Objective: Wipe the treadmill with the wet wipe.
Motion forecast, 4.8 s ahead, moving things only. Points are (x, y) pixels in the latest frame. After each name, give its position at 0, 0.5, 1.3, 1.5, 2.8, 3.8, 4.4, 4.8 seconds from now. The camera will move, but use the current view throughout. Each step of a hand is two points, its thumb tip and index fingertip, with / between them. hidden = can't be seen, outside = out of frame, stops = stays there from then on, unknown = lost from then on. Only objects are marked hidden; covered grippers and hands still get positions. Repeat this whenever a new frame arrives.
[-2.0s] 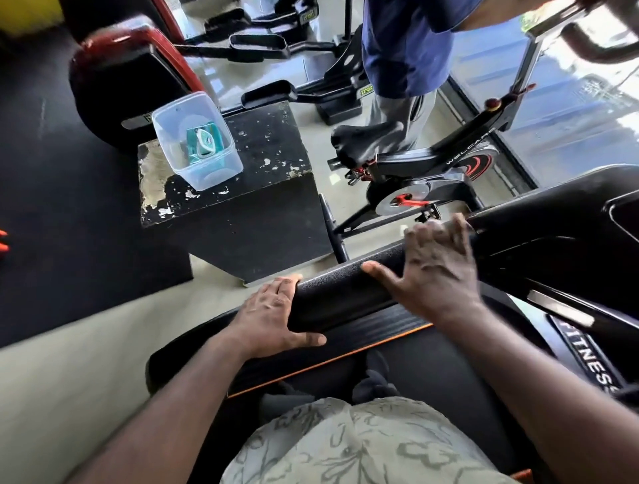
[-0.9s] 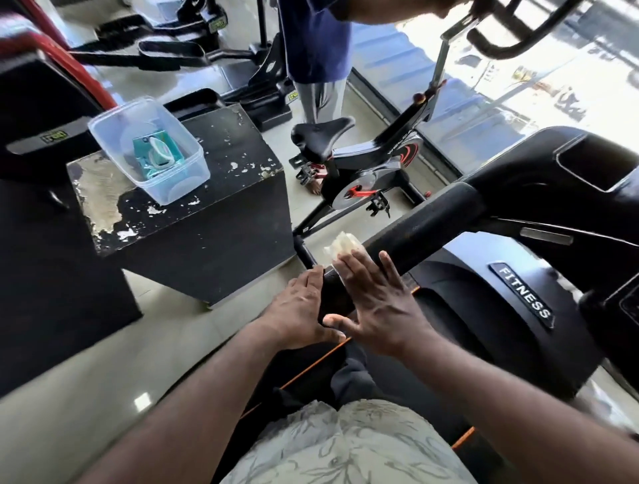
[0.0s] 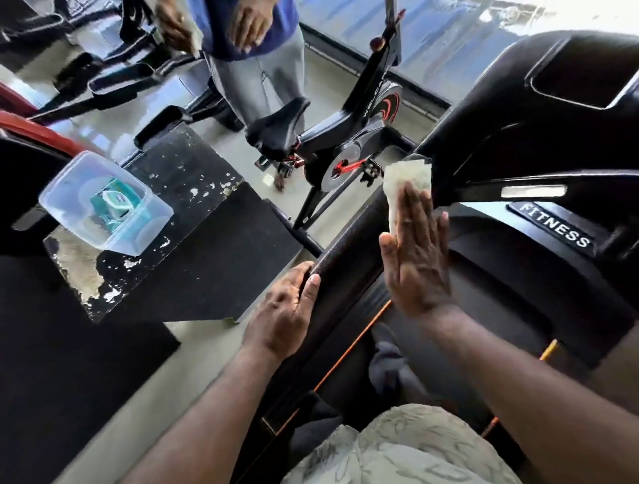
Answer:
white wet wipe: (407, 184) (440, 196) (386, 261) (397, 233) (303, 281) (278, 296) (299, 273) (240, 367)
left hand: (315, 275)/(312, 263) (313, 278)/(313, 273) (312, 277)/(314, 275) (313, 278)/(309, 268) (262, 371)/(242, 329) (240, 403)/(217, 363) (243, 404)/(221, 363) (222, 406)/(219, 367)
right hand: (383, 246)/(403, 209) (409, 205)/(442, 193) (365, 288)/(381, 258) (389, 275)/(391, 245) (354, 279)/(313, 267) (263, 337)/(298, 288) (295, 309)/(312, 260) (258, 403)/(260, 354)

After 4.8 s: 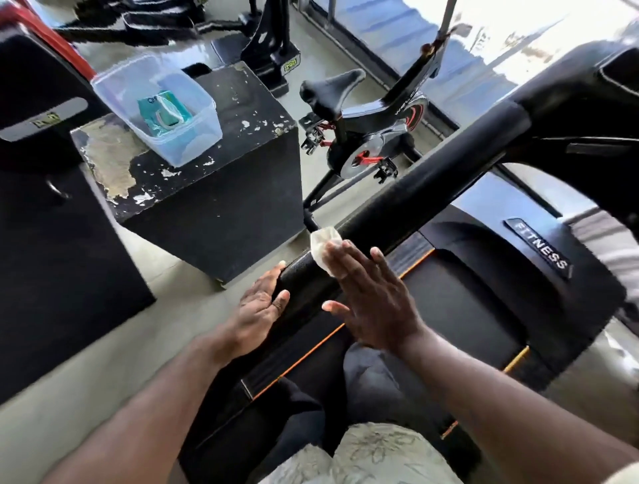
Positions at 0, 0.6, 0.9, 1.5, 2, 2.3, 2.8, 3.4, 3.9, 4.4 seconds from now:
white wet wipe: (326, 247) (384, 252) (352, 278) (305, 234) (288, 255) (302, 251) (292, 260) (254, 300) (213, 346) (180, 382)
left hand: (287, 291)/(282, 261) (265, 303)/(277, 269) (266, 304)/(276, 269) (263, 307)/(267, 274) (268, 319)/(228, 305) (270, 322)/(220, 309) (268, 320)/(214, 310) (225, 376)/(201, 376) (225, 394)/(202, 393) (241, 401)/(220, 409)
right hand: (336, 284)/(348, 237) (342, 257)/(385, 258) (293, 298)/(344, 283) (280, 279)/(301, 239) (265, 284)/(298, 271) (299, 275)/(285, 255) (282, 272)/(271, 278) (239, 313)/(231, 317) (218, 347)/(188, 355) (214, 372)/(196, 383)

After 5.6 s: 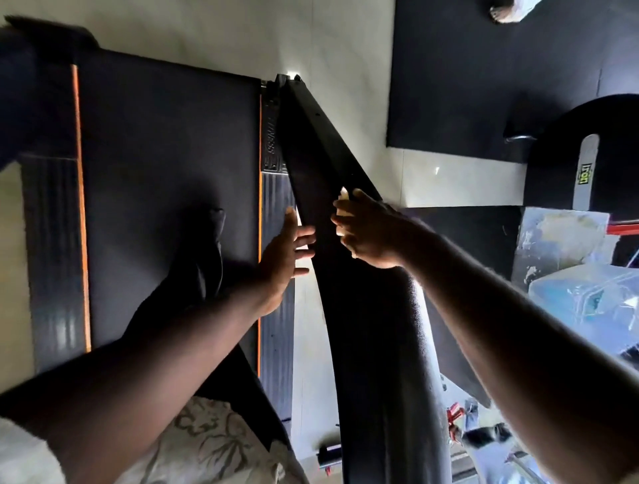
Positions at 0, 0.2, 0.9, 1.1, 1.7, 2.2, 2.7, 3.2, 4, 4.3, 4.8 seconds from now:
white wet wipe: (343, 203) (368, 254) (398, 284) (377, 228) (362, 205) (373, 217) (385, 230) (383, 258) (407, 297) (419, 365) (392, 346)
left hand: (290, 211)/(316, 228) (301, 198)/(323, 218) (342, 176)/(350, 196) (340, 209)/(351, 187) (305, 167)/(358, 172) (308, 155)/(359, 171) (312, 148)/(356, 171) (336, 162)/(384, 180) (376, 233)/(416, 245) (392, 241)/(413, 260) (415, 233)/(403, 256)
right hand: (346, 248)/(339, 226) (370, 294)/(362, 253) (371, 306)/(426, 284) (353, 235)/(399, 222) (334, 201)/(397, 206) (354, 202)/(391, 194) (357, 229)/(412, 235) (398, 273)/(414, 263) (414, 296)/(431, 307) (432, 387)/(449, 416) (384, 336)/(380, 381)

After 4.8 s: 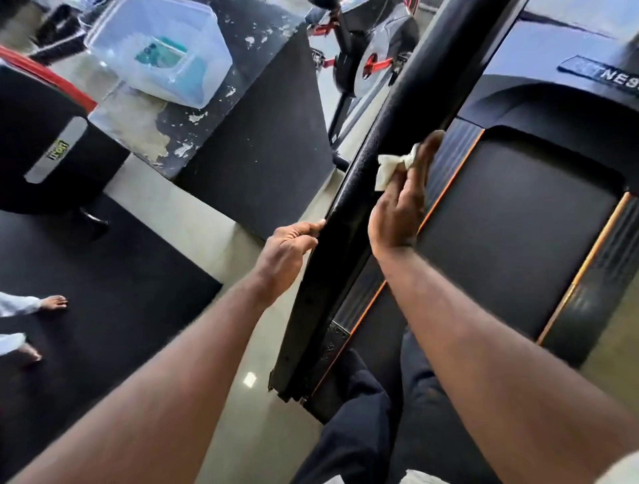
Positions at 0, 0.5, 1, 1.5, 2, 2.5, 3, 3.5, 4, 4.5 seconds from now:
white wet wipe: (393, 168) (363, 244) (348, 285) (387, 183) (414, 139) (399, 123) (448, 20) (459, 51) (487, 12) outside
left hand: (316, 244)/(328, 227) (349, 247)/(328, 229) (345, 250)/(323, 228) (344, 210)/(336, 199) (346, 186)/(346, 174) (376, 130)/(365, 131) (401, 91)/(378, 104) (403, 95)/(383, 106) (405, 90)/(381, 105) outside
right hand: (395, 180)/(424, 148) (361, 245)/(366, 235) (340, 287)/(329, 285) (391, 194)/(409, 176) (434, 138)/(430, 93) (417, 97)/(394, 75) (465, 23)/outside (467, 53)/(503, 36) (488, 30)/(518, 11) outside

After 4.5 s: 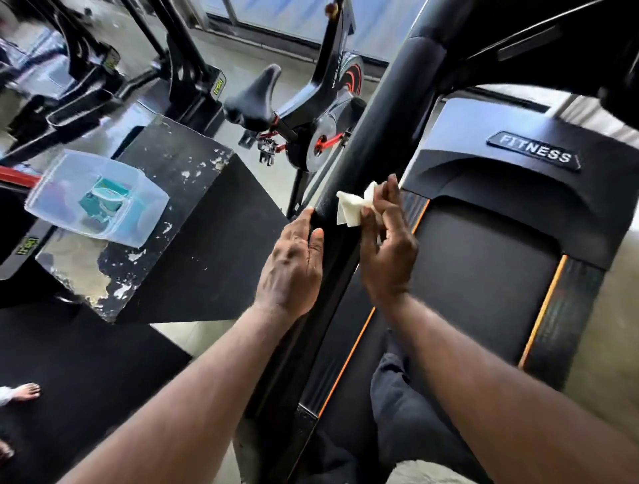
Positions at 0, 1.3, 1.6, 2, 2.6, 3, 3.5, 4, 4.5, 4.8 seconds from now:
white wet wipe: (355, 206) (388, 183) (422, 117) (413, 86) (409, 28) (459, 77) (502, 50) (553, 17) (539, 26) (547, 17)
left hand: (316, 229)/(306, 205) (342, 200)/(322, 178) (340, 201)/(322, 178) (369, 150)/(343, 133) (400, 109)/(365, 97) (409, 112)/(389, 71) (462, 80)/(464, 32) (454, 85)/(464, 48) (457, 74)/(473, 21) (459, 72)/(474, 21)
right hand: (365, 211)/(370, 199) (379, 202)/(386, 182) (415, 149)/(424, 117) (433, 90)/(424, 66) (430, 24)/(407, 28) (491, 72)/(463, 56) (473, 107)/(490, 39) (523, 83)/outside (535, 70)/(553, 2) (496, 82)/(524, 10)

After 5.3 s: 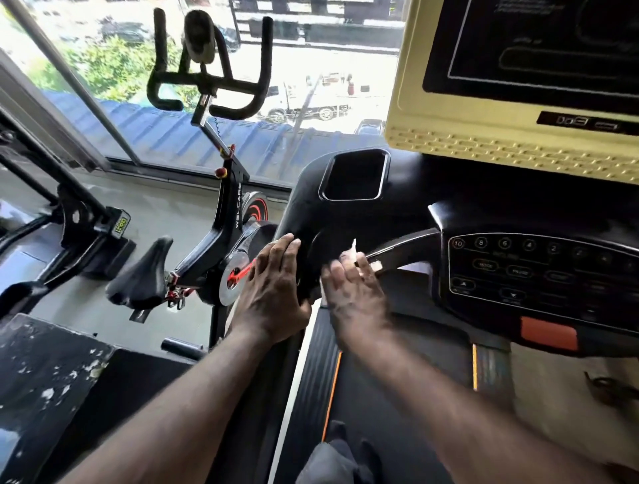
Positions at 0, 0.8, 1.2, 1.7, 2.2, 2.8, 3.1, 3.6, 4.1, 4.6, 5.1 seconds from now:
white wet wipe: (351, 254) (373, 247) (384, 243) (364, 252) (368, 243) (368, 264) (356, 316) (382, 278) (425, 263) (416, 276) (393, 229)
right hand: (341, 295)/(335, 257) (336, 329)/(333, 289) (397, 304)/(393, 257) (396, 300)/(380, 259) (361, 274)/(348, 256) (380, 278)/(363, 263) (374, 308)/(370, 299) (379, 273)/(374, 268) (427, 240)/(400, 235) (384, 246)/(380, 245) (422, 230)/(411, 226)

